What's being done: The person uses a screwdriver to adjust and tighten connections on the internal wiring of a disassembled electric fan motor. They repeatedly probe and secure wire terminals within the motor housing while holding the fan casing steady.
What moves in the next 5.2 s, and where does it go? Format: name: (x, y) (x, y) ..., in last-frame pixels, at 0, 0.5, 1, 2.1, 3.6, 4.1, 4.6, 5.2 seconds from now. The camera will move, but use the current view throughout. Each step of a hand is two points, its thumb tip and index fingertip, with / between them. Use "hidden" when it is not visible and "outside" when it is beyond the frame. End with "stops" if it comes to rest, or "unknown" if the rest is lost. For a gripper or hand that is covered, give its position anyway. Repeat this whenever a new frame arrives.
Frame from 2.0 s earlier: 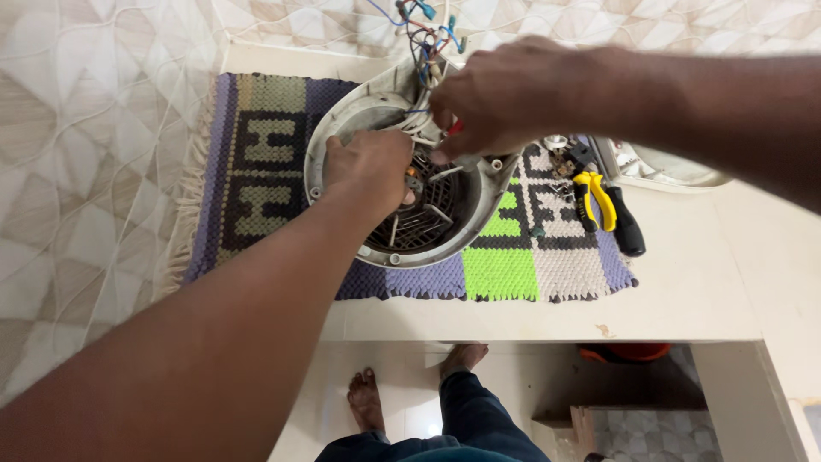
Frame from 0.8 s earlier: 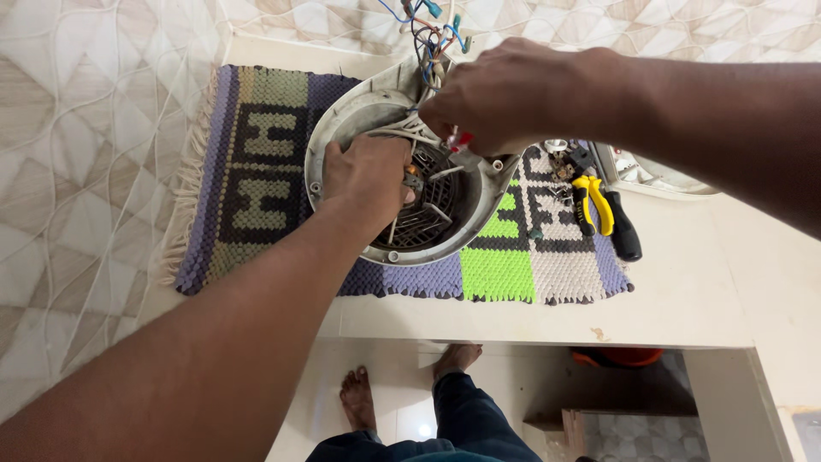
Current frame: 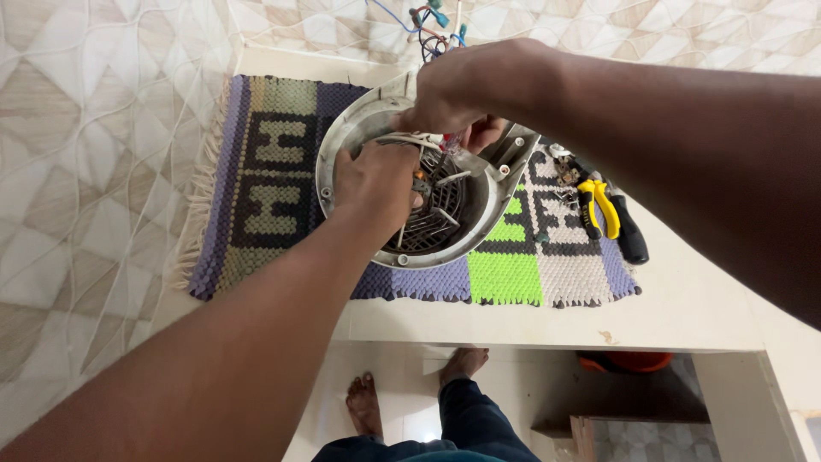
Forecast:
right hand: (400, 119)/(460, 132) (471, 140)/(465, 131) (443, 153)/(482, 140) (447, 129)/(462, 125) (439, 118)/(464, 101) (443, 146)/(433, 130) (450, 138)/(458, 124) (455, 151)/(445, 132)

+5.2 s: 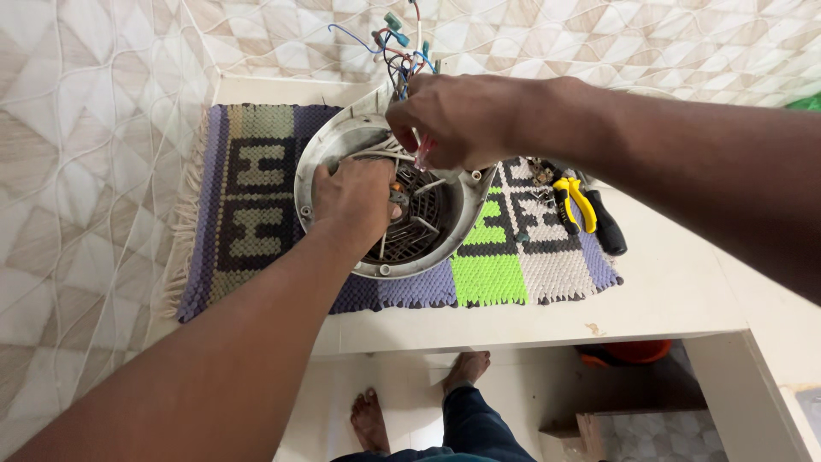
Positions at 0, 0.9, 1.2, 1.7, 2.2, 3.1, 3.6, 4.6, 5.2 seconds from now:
red-handled screwdriver: (423, 150) (424, 162) (424, 157) (424, 149) (422, 147) (431, 138) (429, 132) (437, 133) (427, 134)
left hand: (398, 213)/(389, 188) (399, 214)/(390, 192) (396, 208)/(385, 169) (398, 214)/(390, 188) (399, 216)/(391, 187) (400, 210)/(393, 183) (402, 211)/(394, 182) (407, 214)/(397, 192) (406, 215)/(396, 189)
right hand: (428, 160)/(418, 143) (404, 147)/(435, 156) (394, 159)/(424, 136) (419, 143)/(427, 140) (416, 153)/(428, 140) (430, 145)/(421, 136) (431, 138)/(431, 126) (444, 118)/(432, 127) (435, 124)/(443, 114)

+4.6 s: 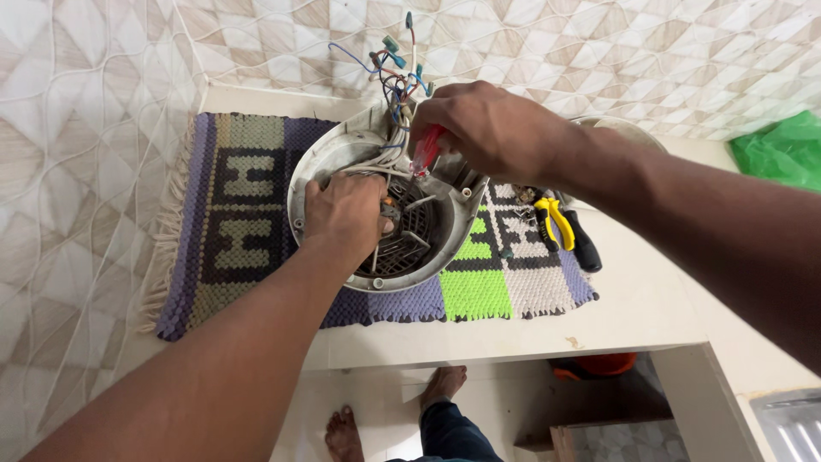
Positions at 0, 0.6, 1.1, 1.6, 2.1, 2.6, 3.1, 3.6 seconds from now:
red-handled screwdriver: (426, 149) (416, 150) (437, 160) (412, 164) (425, 167) (437, 168) (450, 169) hidden
left hand: (390, 227)/(381, 204) (390, 228)/(380, 201) (391, 228)/(383, 202) (390, 217)/(383, 196) (392, 221)/(387, 189) (394, 218)/(383, 183) (391, 219)/(384, 188) (395, 218)/(387, 180)
right hand: (433, 135)/(420, 143) (424, 140)/(432, 130) (433, 123)/(478, 151) (426, 183)/(420, 170) (419, 168)/(442, 167) (441, 179)/(413, 180) (428, 171)/(435, 182) (464, 153)/(473, 170)

